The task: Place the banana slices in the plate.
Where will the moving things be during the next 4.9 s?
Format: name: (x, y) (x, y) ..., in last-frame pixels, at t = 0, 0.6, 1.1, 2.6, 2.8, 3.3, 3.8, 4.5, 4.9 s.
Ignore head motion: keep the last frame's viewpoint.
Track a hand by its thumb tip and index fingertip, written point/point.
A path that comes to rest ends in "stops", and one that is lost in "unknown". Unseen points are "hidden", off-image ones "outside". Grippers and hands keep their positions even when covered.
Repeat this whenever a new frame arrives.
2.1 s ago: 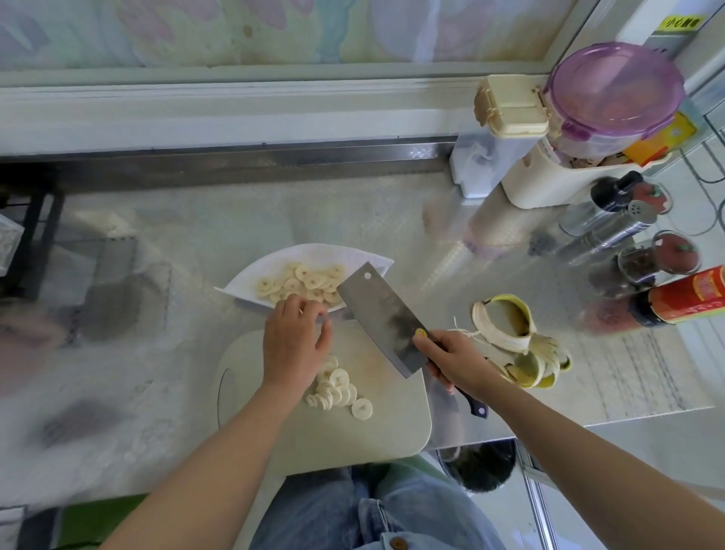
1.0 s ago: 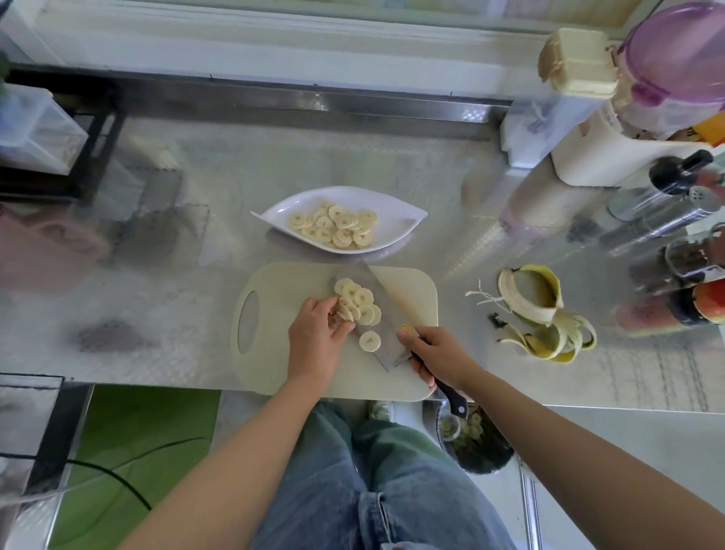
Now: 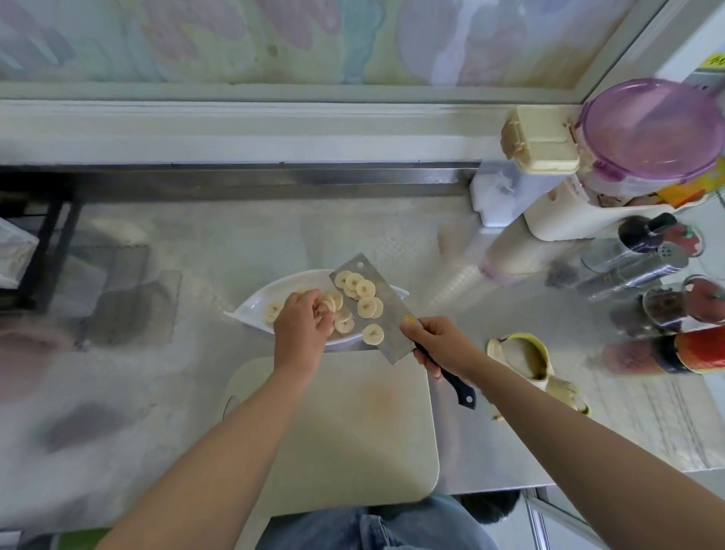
cleaver with black handle: (389, 323) (403, 312) (391, 303) (416, 325) (414, 324) (416, 324) (425, 328) (432, 375) (486, 384)
pile of banana slices: (356, 301) (378, 287) (370, 272) (368, 309) (368, 313) (368, 313) (368, 313) hidden hidden
left hand: (329, 309)/(321, 295) (352, 302)/(352, 293) (373, 317)/(373, 308) (352, 328)/(361, 304) (360, 329)/(368, 299) (358, 326)/(354, 303) (353, 327)/(358, 316) (411, 375)/(413, 376) (419, 386)/(422, 386)
right hand: (402, 321)/(412, 347) (418, 313)/(432, 343) (401, 305)/(409, 334) (432, 331)/(441, 361) (430, 329)/(437, 360) (433, 330)/(440, 361) (439, 336)/(441, 363) (441, 411)/(445, 385) (498, 410)/(497, 391)

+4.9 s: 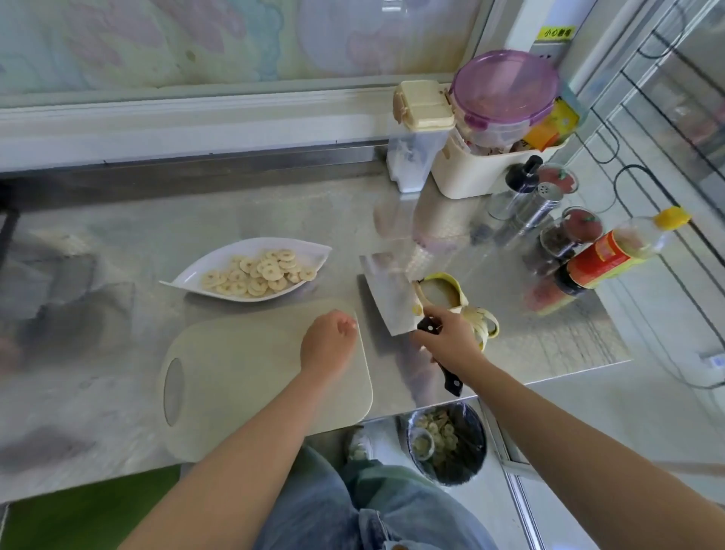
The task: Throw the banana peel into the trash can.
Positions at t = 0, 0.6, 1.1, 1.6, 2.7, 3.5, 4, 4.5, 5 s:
cleaver with black handle: (401, 311) (372, 281) (364, 279) stops
yellow banana peel: (459, 308) (459, 308) (459, 308) (453, 325) (414, 324) (474, 355) (483, 431) (439, 440) (439, 440)
left hand: (346, 323)/(350, 324) (331, 318)/(335, 315) (331, 311)/(337, 307) (357, 306)/(366, 303) (420, 300)/(424, 308) (413, 366)/(409, 367) (488, 429)/(492, 436) (494, 415)/(493, 420) (322, 388)/(319, 384)
right hand: (413, 330)/(412, 316) (380, 305)/(391, 279) (408, 336)/(435, 265) (445, 313)/(452, 301) (424, 313)/(415, 314) (492, 354)/(490, 354) (536, 423)/(538, 432) (518, 426)/(516, 415) (365, 389)/(352, 379)

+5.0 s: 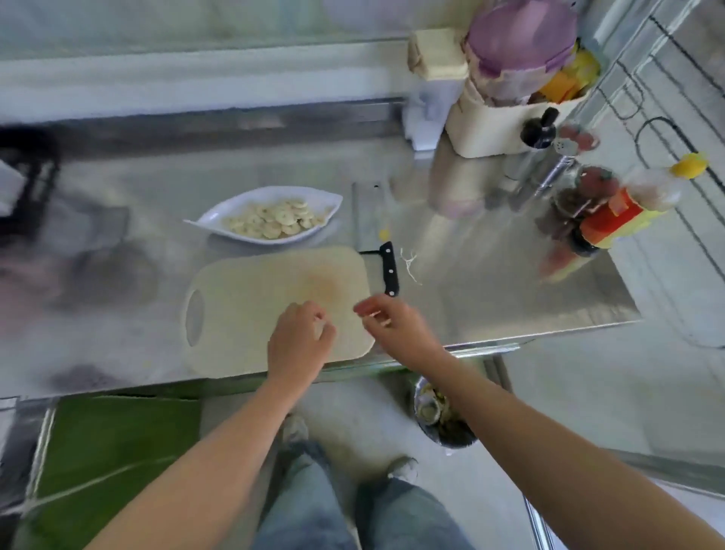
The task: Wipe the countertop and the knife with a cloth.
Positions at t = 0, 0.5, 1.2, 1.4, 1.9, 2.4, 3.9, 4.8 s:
left hand: (328, 318)/(325, 315) (200, 325)/(211, 316) outside outside unknown
right hand: (367, 319)/(355, 310) (266, 306)/(274, 301) outside outside unknown

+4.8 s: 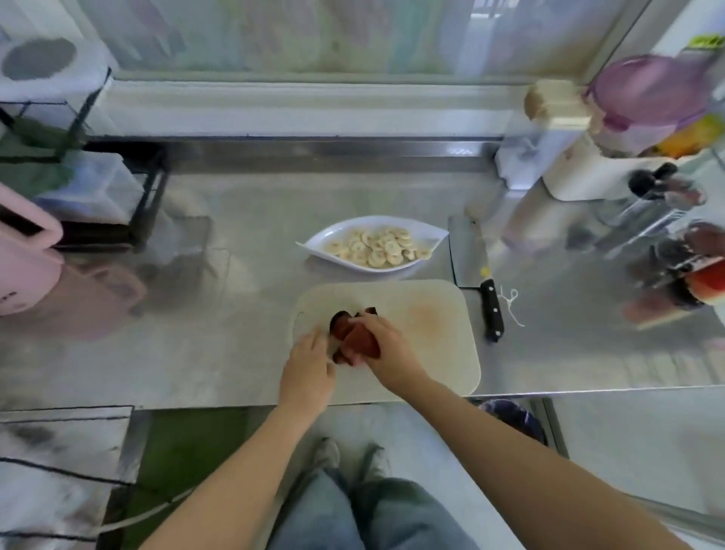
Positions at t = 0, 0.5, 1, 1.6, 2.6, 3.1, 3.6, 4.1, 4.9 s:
cleaver with black handle: (476, 268) (476, 268) (476, 268) (476, 268) (476, 268) (466, 261) (457, 261) (458, 263) (457, 268)
reddish-brown cloth with black trim: (356, 336) (421, 337) (455, 356) (350, 346) (553, 345) (616, 321) (508, 304) (491, 316) (584, 401)
pale plastic cutting board: (385, 338) (385, 338) (385, 338) (248, 345) (276, 341) stops
thin banana strings: (511, 304) (511, 304) (511, 304) (511, 304) (511, 304) (511, 304) (510, 312) (509, 332) hidden
left hand: (324, 357)/(321, 326) (374, 405)/(325, 331) (374, 403)/(322, 330) (311, 375)/(300, 335) (479, 320)/(469, 320) (479, 314)/(464, 301) (466, 317)/(448, 308) (461, 340)/(447, 321) (508, 402)/(509, 380)
right hand: (359, 357)/(354, 332) (428, 365)/(416, 342) (460, 368)/(459, 357) (361, 360)/(350, 345) (573, 353)/(567, 351) (628, 335)/(639, 309) (532, 309)/(505, 293) (515, 322)/(494, 315) (611, 411)/(592, 406)

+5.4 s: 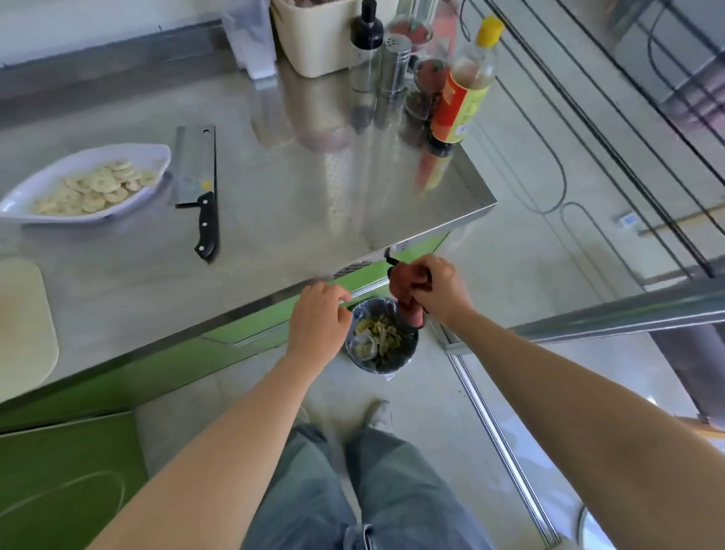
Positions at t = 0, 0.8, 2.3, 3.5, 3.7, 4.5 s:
cleaver with black handle: (198, 184) (198, 184) (198, 184) (191, 180) (199, 180) (361, 186)
reddish-brown cloth with black trim: (407, 289) (432, 308) (382, 299) (145, 275) (142, 266) (333, 257)
left hand: (339, 304)/(347, 298) (409, 320)/(390, 292) (366, 298)/(382, 293) (124, 257)/(127, 262) (133, 264)/(103, 253) (331, 269)/(332, 232)
right hand: (418, 296)/(412, 277) (431, 265)/(430, 278) (408, 333)/(387, 288) (178, 233)/(189, 204) (200, 234)/(203, 215) (380, 226)/(387, 208)

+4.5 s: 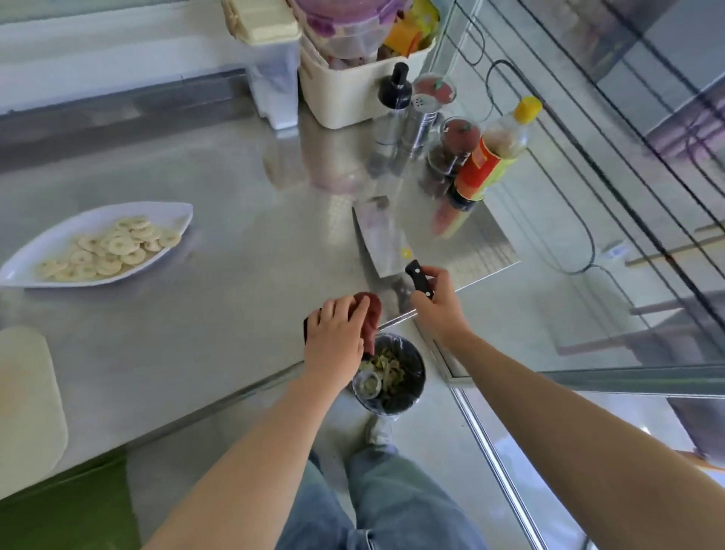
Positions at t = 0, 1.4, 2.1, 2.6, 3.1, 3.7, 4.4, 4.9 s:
cleaver with black handle: (390, 246) (377, 242) (372, 249) (372, 249) hidden hidden hidden hidden
reddish-brown cloth with black trim: (362, 321) (327, 328) (269, 369) (18, 497) outside hidden hidden hidden
left hand: (361, 334)/(362, 294) (315, 302)/(314, 309) (224, 352)/(237, 344) (67, 480)/(86, 469) outside unknown
right hand: (413, 292)/(418, 272) (397, 312)/(403, 276) (296, 350)/(298, 342) outside outside unknown

